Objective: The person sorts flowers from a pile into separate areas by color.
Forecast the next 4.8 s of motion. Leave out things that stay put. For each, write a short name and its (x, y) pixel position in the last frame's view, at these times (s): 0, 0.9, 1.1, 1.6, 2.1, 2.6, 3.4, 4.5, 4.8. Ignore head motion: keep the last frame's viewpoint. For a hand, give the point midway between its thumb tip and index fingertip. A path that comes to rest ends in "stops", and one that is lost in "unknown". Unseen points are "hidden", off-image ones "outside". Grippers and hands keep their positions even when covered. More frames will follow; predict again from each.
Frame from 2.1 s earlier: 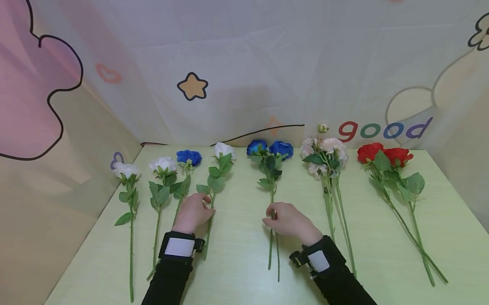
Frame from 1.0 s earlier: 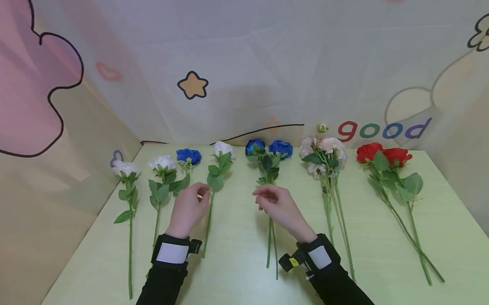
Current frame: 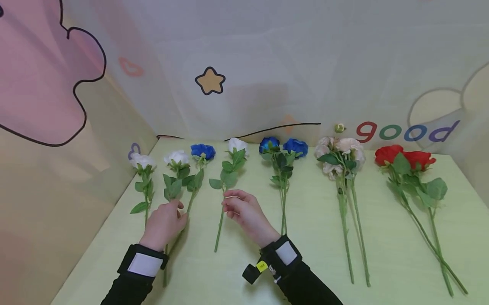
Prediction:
blue rose with leafy stem: (195, 186) (195, 186) (198, 185) (194, 170) (218, 158) (266, 148) (287, 165) (289, 171) (288, 176)
left hand: (192, 208) (194, 216) (197, 214) (200, 204) (225, 195) (269, 188) (287, 203) (282, 198) (271, 189)
right hand: (229, 195) (233, 191) (234, 191) (237, 190) (263, 186) (291, 180) (288, 180) (289, 185) (289, 191)

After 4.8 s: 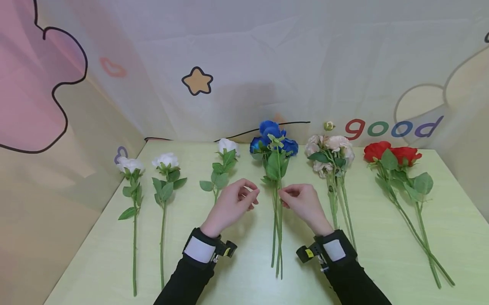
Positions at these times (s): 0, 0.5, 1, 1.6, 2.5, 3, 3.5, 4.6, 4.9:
left hand: (262, 190) (261, 191) (260, 191) (261, 192) (251, 191) (202, 194) unknown
right hand: (281, 190) (279, 200) (281, 198) (281, 192) (275, 184) (248, 189) (216, 196) (210, 202) (212, 200)

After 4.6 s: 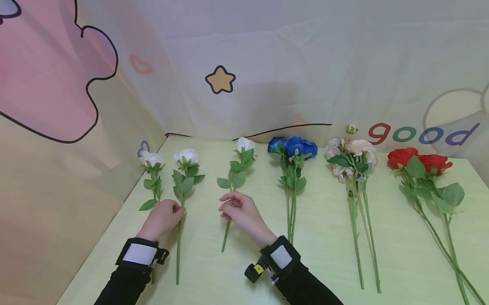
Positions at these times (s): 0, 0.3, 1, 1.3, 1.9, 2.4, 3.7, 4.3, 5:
white rose with leafy stem: (183, 197) (184, 195) (214, 180) (231, 180) (235, 183) (234, 184) (231, 182) stops
left hand: (190, 210) (193, 207) (220, 193) (236, 191) (240, 195) (237, 199) (235, 194) (237, 191) (218, 187)
right hand: (227, 200) (229, 198) (253, 194) (265, 192) (269, 190) (272, 189) (271, 191) (271, 191) (260, 187)

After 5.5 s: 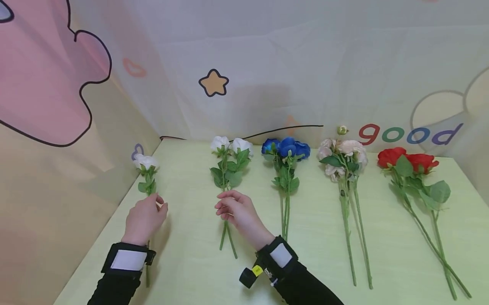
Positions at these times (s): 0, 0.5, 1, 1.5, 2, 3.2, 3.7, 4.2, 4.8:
white rose with leafy stem: (150, 191) (150, 191) (151, 202) (156, 200) (165, 192) (230, 177) (231, 179) (232, 186) (232, 186)
left hand: (173, 202) (159, 216) (160, 220) (166, 215) (174, 208) (232, 195) (234, 199) stops
right hand: (225, 195) (209, 205) (208, 207) (211, 208) (223, 205) (269, 192) stops

